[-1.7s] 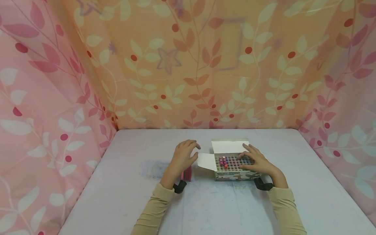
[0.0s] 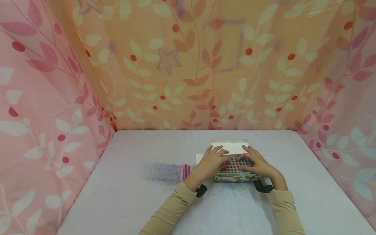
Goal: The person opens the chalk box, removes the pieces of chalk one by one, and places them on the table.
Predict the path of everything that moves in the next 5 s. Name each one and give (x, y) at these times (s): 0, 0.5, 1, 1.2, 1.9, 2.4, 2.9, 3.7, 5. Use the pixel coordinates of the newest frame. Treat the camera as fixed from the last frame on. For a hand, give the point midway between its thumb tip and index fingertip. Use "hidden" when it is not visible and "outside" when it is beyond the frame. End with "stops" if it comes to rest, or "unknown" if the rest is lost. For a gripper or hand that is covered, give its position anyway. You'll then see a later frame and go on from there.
coral red chalk stick: (224, 166) (225, 163) (224, 160) (221, 158) (202, 157) (190, 157) (180, 161) (177, 173) (178, 172)
left hand: (227, 166) (227, 161) (222, 157) (219, 154) (201, 153) (188, 153) (179, 157) (178, 165) (182, 161)

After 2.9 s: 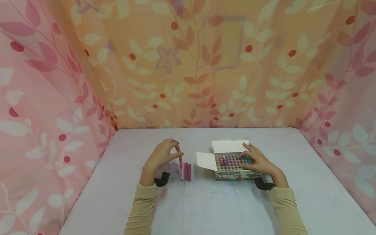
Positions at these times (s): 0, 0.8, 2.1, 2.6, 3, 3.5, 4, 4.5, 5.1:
coral red chalk stick: (180, 160) (178, 171) stops
left hand: (179, 155) (178, 163) (183, 159) (189, 154) (194, 149) (205, 151) (219, 155) (224, 157) (224, 158)

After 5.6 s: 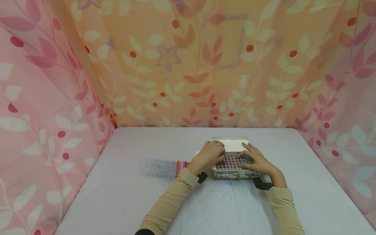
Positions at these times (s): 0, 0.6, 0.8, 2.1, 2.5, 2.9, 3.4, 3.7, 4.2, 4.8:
pale pink chalk stick: (223, 156) (223, 155) (223, 153) (210, 156) (201, 158) (192, 158) (183, 161) (177, 166) (173, 169) (173, 169)
left hand: (224, 157) (224, 155) (226, 152) (209, 147) (200, 150) (192, 151) (182, 155) (176, 158) (174, 161) (173, 161)

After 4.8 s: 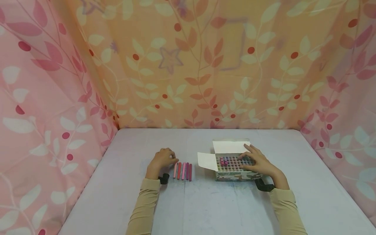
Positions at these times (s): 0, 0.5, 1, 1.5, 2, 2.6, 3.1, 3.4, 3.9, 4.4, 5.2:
dusty lavender chalk stick: (226, 159) (226, 159) (226, 159) (226, 159) (226, 159) (226, 159) (226, 159) (226, 159) (227, 158) (226, 155) (204, 153)
left hand: (175, 162) (175, 162) (178, 160) (193, 152) (213, 157) (223, 158) (226, 159) (226, 161) (226, 160) (228, 153) (203, 149)

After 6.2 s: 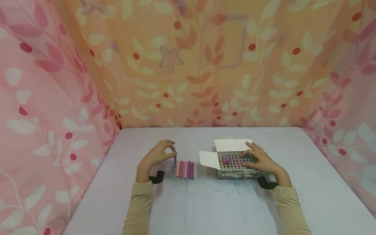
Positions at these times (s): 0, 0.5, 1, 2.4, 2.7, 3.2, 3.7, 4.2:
dusty lavender chalk stick: (175, 161) (174, 168) (173, 168) hidden (174, 168) stops
left hand: (174, 155) (173, 160) (173, 160) (205, 152) (219, 158) (227, 164) (228, 163) (228, 154)

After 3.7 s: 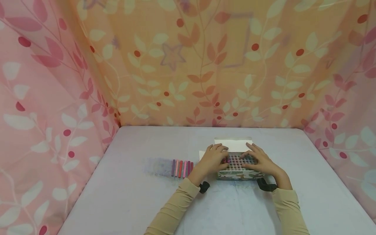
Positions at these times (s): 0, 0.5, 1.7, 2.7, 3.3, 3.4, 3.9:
magenta purple chalk stick: (227, 161) (228, 158) (174, 157) (169, 168) stops
left hand: (228, 164) (228, 155) (173, 153) (168, 161) (169, 161) (172, 160) (198, 151)

